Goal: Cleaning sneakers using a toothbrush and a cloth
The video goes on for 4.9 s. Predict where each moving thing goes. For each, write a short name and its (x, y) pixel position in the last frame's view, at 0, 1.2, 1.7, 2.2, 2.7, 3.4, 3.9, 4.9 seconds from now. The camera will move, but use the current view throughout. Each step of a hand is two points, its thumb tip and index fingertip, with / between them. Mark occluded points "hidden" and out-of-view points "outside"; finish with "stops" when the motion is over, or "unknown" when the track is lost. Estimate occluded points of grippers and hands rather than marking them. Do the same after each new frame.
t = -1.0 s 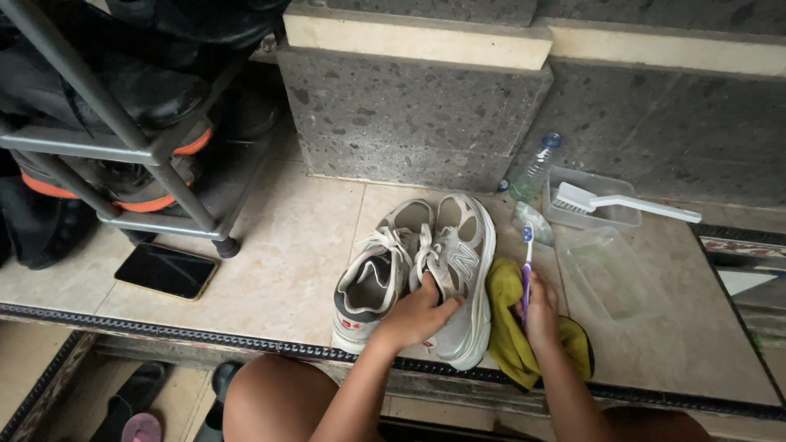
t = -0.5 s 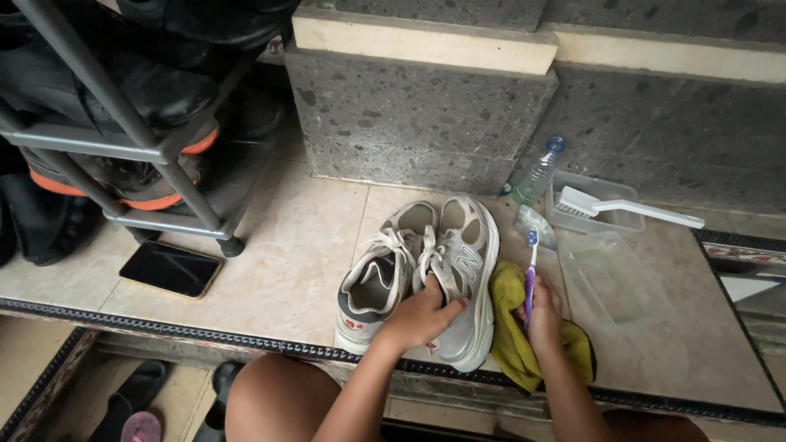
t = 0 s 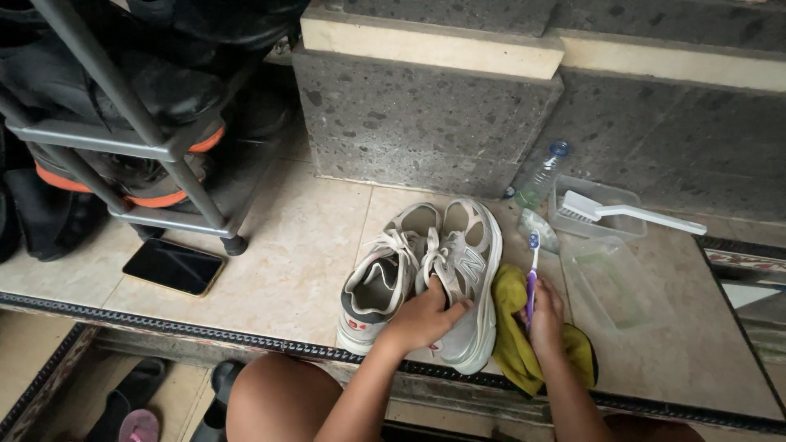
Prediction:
purple and white toothbrush: (532, 279) (530, 277) (524, 275) (539, 254) (539, 230) (527, 290) (523, 293) (518, 298)
left hand: (477, 303)/(446, 300) (475, 302)/(445, 296) (474, 301)/(445, 296) (485, 319)/(448, 283) (487, 325)/(451, 285) (472, 308)/(450, 273) (471, 310)/(450, 276) (470, 310)/(447, 262)
right hand: (538, 280)/(527, 286) (534, 282)/(524, 289) (528, 282)/(522, 278) (537, 283)/(545, 254) (563, 264)/(574, 247) (541, 283)/(548, 284) (539, 281)/(548, 281) (534, 288)/(539, 282)

